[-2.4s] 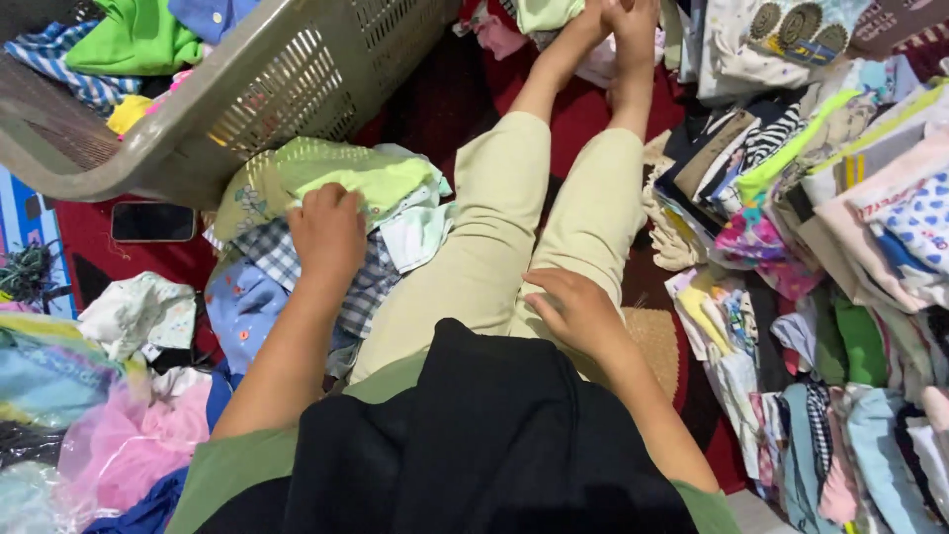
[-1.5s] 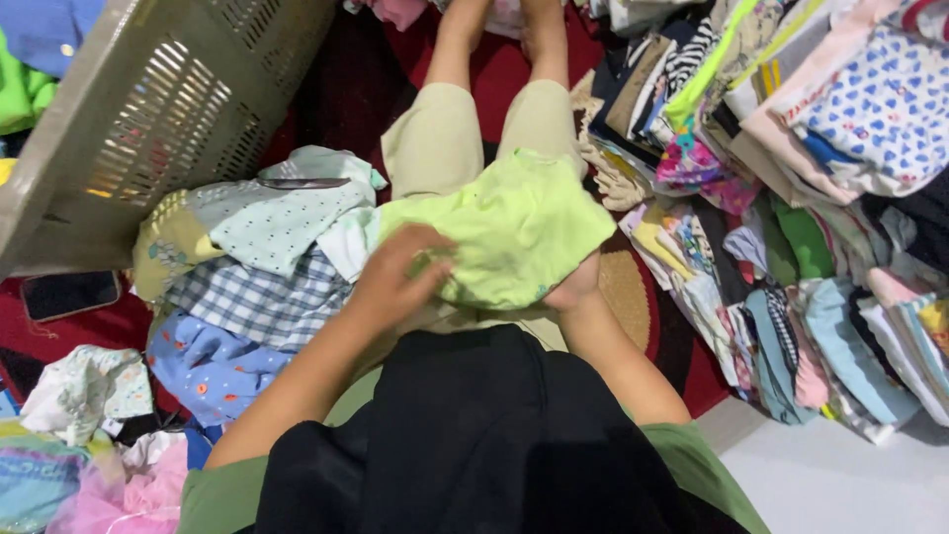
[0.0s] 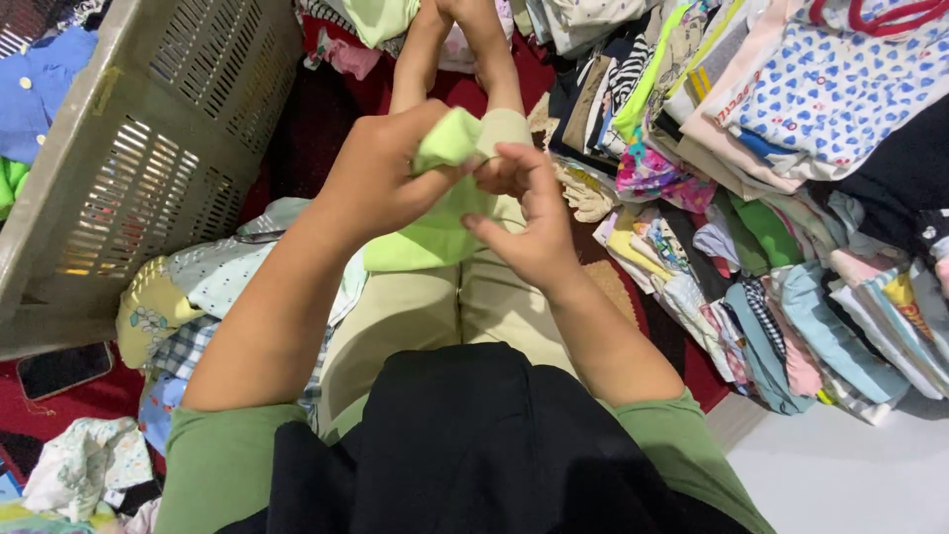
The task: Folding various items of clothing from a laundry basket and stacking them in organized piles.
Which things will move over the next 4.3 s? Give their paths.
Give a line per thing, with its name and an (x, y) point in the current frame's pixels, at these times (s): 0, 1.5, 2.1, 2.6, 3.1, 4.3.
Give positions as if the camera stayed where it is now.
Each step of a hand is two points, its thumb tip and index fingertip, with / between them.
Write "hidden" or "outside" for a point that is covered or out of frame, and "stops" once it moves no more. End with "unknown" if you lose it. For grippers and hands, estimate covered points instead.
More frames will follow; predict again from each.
lime green T-shirt: (433, 193) (434, 91) (452, 217) (446, 269) (448, 242) (451, 247)
left hand: (467, 159)/(453, 155) (179, 9)/outside (324, 345)/(333, 331) (309, 385)/(322, 380) (328, 287)/(328, 285) (342, 272)/(354, 251)
right hand: (466, 214)/(493, 154) (680, 83)/(682, 33) (606, 311)/(587, 297) (635, 361)/(622, 354) (567, 273)/(566, 271) (585, 277)/(583, 256)

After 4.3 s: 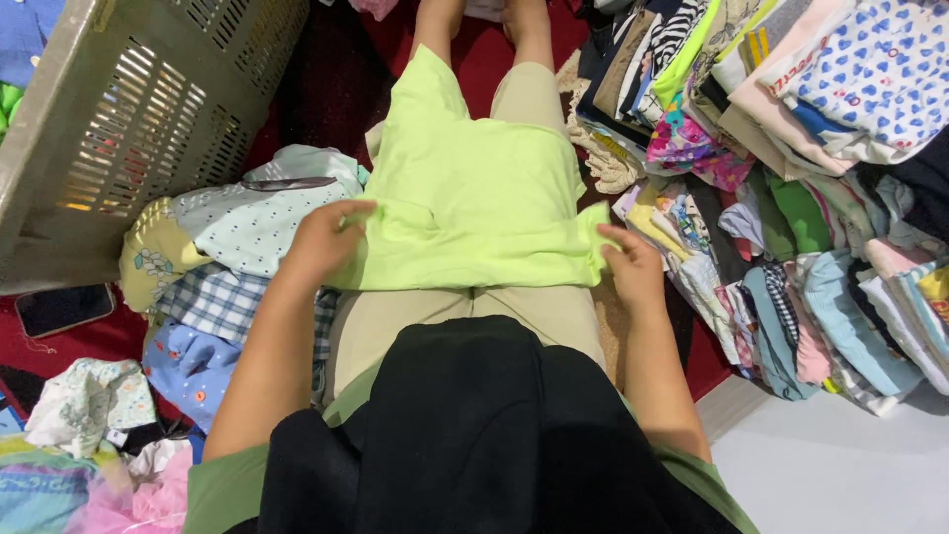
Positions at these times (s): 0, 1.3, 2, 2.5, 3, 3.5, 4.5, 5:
lime green T-shirt: (472, 205) (473, 198) (470, 227) (468, 230) (470, 228) (466, 227) (470, 249) (474, 257)
left hand: (356, 223)/(369, 202) (375, 296)/(386, 250) (368, 318)/(374, 273) (421, 230)/(419, 194) (406, 240)/(425, 223) (430, 183)/(436, 142) (372, 218)/(370, 209) (358, 265)/(371, 263)
right hand: (607, 247)/(607, 225) (588, 291)/(582, 250) (590, 315)/(571, 275) (514, 278)/(530, 227) (513, 274)/(528, 225) (526, 243)/(539, 204) (589, 239)/(584, 231) (603, 260)/(594, 253)

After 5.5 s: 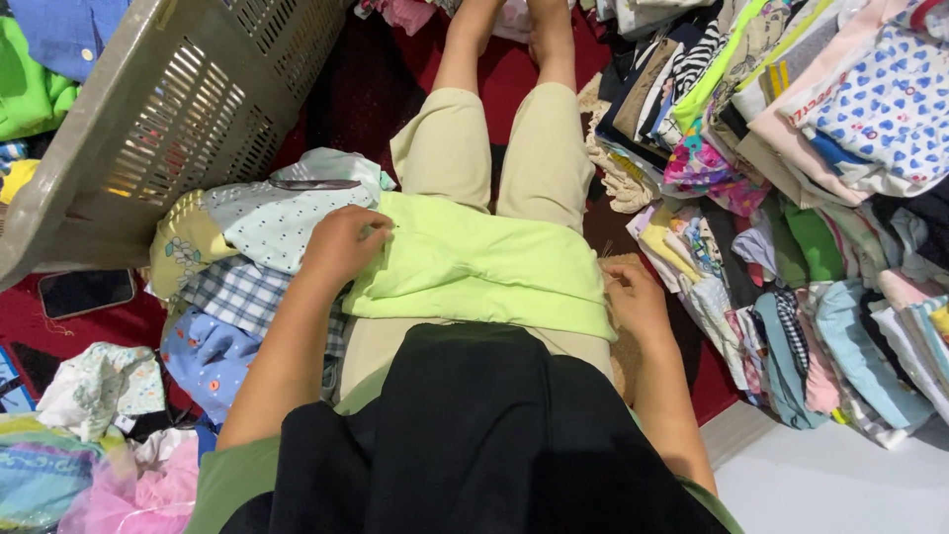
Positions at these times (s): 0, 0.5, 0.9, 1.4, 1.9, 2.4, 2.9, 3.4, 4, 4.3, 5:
lime green T-shirt: (482, 267) (483, 267) (481, 267) (490, 270) (520, 271) (516, 261) (479, 243) (557, 218) (548, 222) (547, 226) (552, 232)
left hand: (384, 232)/(390, 224) (400, 220)/(399, 223) (312, 147)/(281, 112) (440, 289)/(422, 261) (454, 311)/(460, 278) (425, 282)/(373, 228) (415, 267)/(383, 215) (456, 220)/(464, 203) (512, 257)/(500, 247) (507, 280)/(500, 258) (510, 288)/(522, 257)
right hand: (611, 285)/(605, 270) (606, 285)/(602, 269) (606, 282)/(605, 272) (595, 259)/(589, 263) (666, 275)/(664, 259) (616, 233)/(651, 183) (430, 302)/(419, 231) (624, 160)/(586, 149) (598, 258)/(597, 254) (598, 268)/(597, 268) (580, 228)/(581, 217)

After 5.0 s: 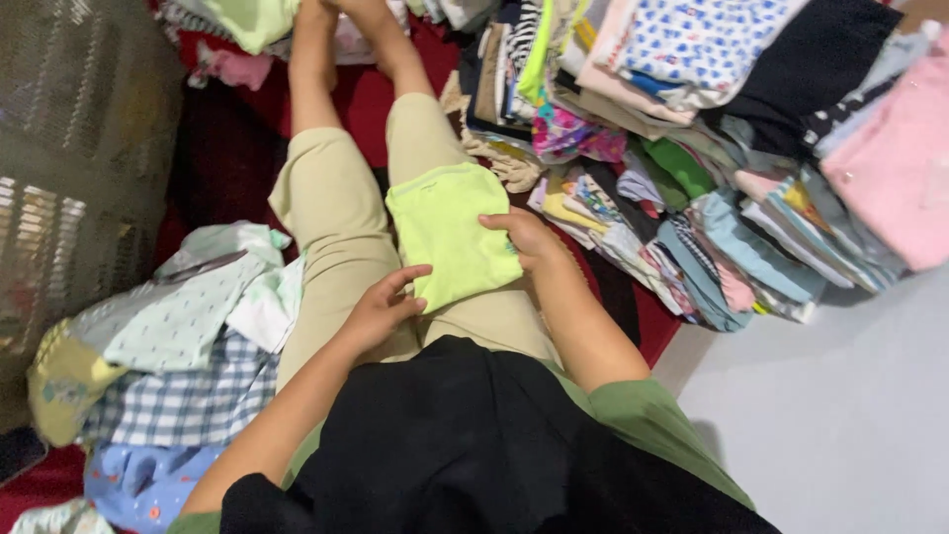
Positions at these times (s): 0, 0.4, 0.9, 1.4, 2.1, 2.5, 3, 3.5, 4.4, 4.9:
lime green T-shirt: (454, 234) (675, 141) outside outside hidden hidden hidden hidden hidden hidden
pale mint dotted shirt: (181, 304) (181, 304) (181, 304) (181, 304) (181, 304) (179, 299) (178, 270) (263, 204) (430, 210) (362, 262)
left hand: (423, 304)/(426, 270) (415, 294)/(421, 270) (426, 296)/(434, 276) (427, 305)/(431, 280) (239, 350)/(217, 317) (189, 348)/(175, 344) (99, 286)/(97, 269) (198, 181)/(205, 180) (396, 279)/(389, 243) (317, 249)/(359, 235)
right hand: (470, 225)/(471, 213) (716, 167)/(720, 136) outside (930, 119)/outside (388, 282)/(376, 265) (404, 281)/(392, 267) (398, 283)/(387, 269) (387, 242)/(378, 220) (493, 226)/(415, 188) (368, 330)/(347, 266)

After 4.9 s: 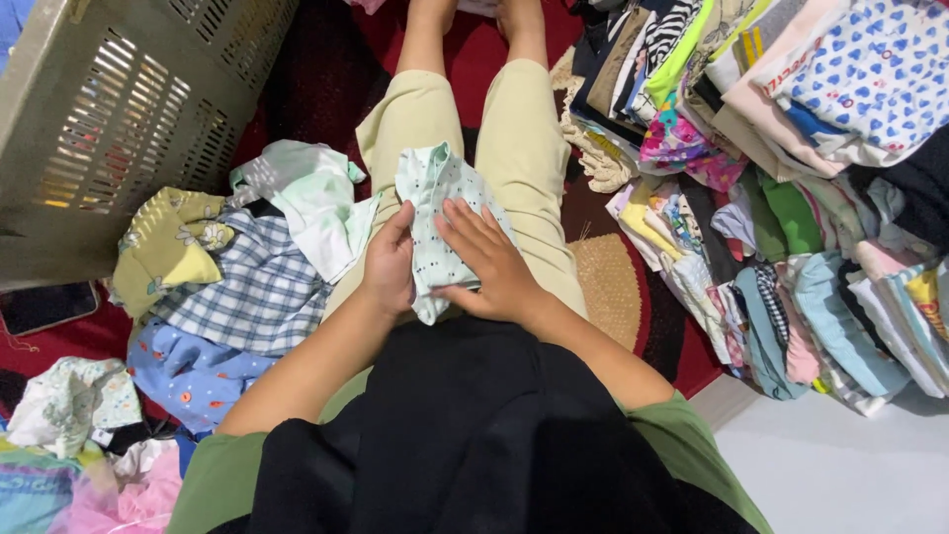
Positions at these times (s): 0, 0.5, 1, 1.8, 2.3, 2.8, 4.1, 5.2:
pale mint dotted shirt: (445, 223) (473, 209) (455, 225) (461, 198) (462, 198) (456, 39) (465, 214) outside
left hand: (405, 197)/(449, 195) (354, 190)/(389, 183) (396, 279)/(375, 219) (395, 183)/(380, 141) (371, 220)/(368, 197) unknown
right hand: (433, 292)/(432, 223) (628, 193)/(628, 177) (559, 242)/(564, 202) (551, 186)/(545, 150) (573, 244)/(565, 237) (763, 95)/(758, 64) (591, 313)/(583, 302) (778, 74)/(791, 77)

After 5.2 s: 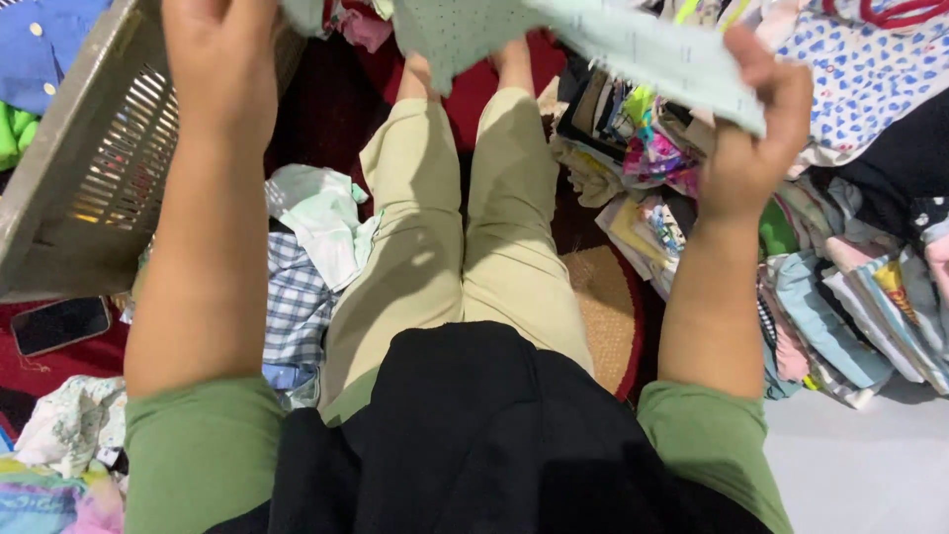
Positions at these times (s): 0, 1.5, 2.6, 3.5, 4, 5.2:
pale mint dotted shirt: (512, 22) (464, 208) (468, 211) (471, 230) (471, 237) (463, 253)
right hand: (724, 89)/(734, 91) (579, 256)/(583, 249) (590, 278)/(605, 262) (539, 268)/(540, 242) (539, 186)/(556, 183) (569, 264)/(555, 251)

